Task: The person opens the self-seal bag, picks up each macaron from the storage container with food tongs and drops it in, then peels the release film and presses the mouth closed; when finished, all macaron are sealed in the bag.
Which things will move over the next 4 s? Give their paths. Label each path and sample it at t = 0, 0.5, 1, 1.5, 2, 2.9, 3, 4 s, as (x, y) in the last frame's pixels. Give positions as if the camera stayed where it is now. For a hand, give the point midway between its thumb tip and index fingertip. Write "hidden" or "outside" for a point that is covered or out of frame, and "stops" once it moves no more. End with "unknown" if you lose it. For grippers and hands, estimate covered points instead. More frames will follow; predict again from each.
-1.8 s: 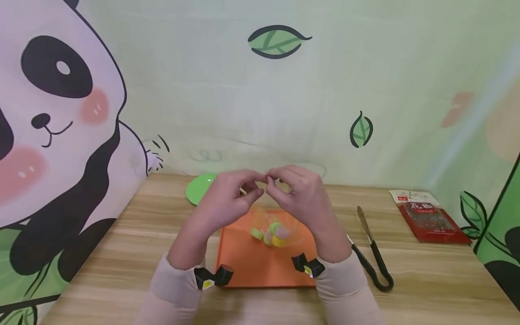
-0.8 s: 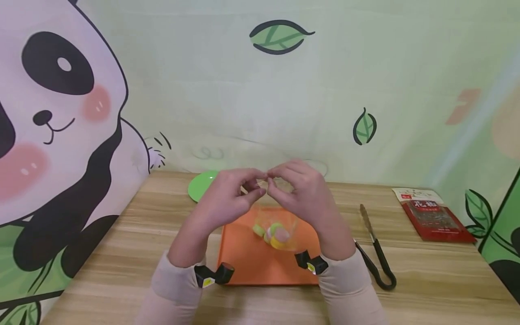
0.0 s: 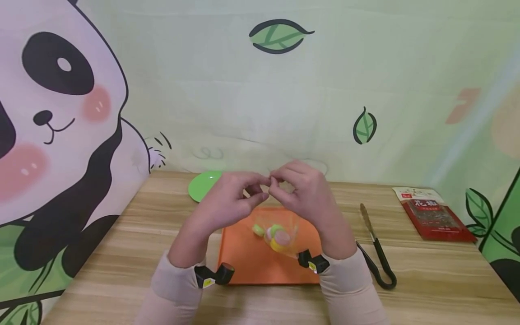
left hand: (267, 188) (266, 190) (266, 190) (265, 189) (260, 194) stops
right hand: (269, 179) (266, 182) (272, 178) (267, 183) (266, 185) (276, 174) (282, 170) (265, 184)

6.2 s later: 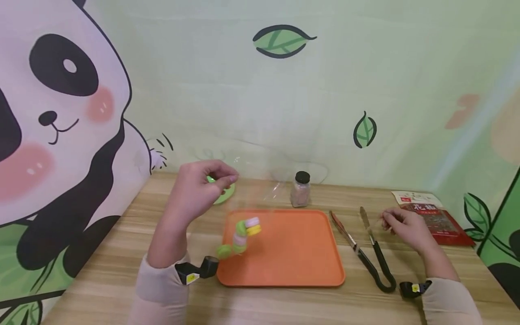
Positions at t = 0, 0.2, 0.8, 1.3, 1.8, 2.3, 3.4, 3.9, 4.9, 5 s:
clear self-seal bag of macarons: (248, 207) (247, 205) (245, 205) (251, 207) (249, 207) (277, 198) (298, 208) stops
thin clear release film strip: (371, 235) (366, 245) (359, 260) hidden hidden hidden hidden hidden hidden hidden
left hand: (235, 177) (235, 176) (234, 172) (239, 172) (241, 174) (237, 168) (266, 190) (261, 179) (283, 193) (282, 194)
right hand: (369, 210) (360, 216) (335, 211) (271, 199) (276, 202) (307, 178) (317, 174) (320, 172) (319, 179) (320, 180)

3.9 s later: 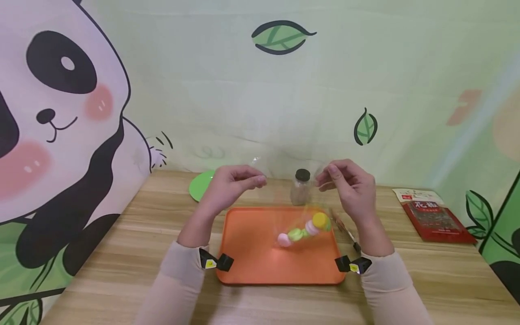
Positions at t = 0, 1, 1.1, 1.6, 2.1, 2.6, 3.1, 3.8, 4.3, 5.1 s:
clear self-seal bag of macarons: (295, 204) (297, 204) (298, 204) (298, 203) (298, 205) (294, 219) (291, 223) (290, 224) (291, 228) (290, 229)
left hand: (261, 177) (282, 191) (282, 192) (277, 185) (276, 183) (271, 185) (260, 188) (262, 196) (278, 201) (268, 207)
right hand: (320, 169) (319, 177) (320, 178) (322, 187) (324, 187) (315, 189) (321, 192) (319, 198) (313, 200) (312, 206)

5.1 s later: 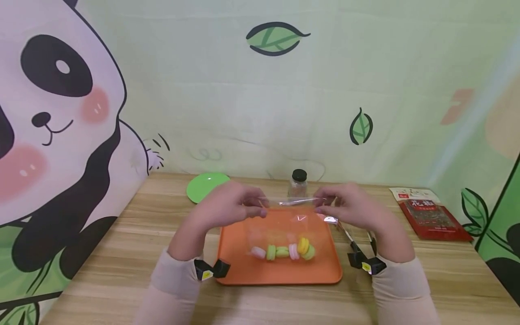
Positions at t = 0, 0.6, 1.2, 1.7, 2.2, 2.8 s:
left hand: (264, 208) (279, 210) (253, 196) (271, 204) (262, 203) (249, 202)
right hand: (308, 206) (300, 211) (322, 201) (305, 205) (308, 202) (315, 198)

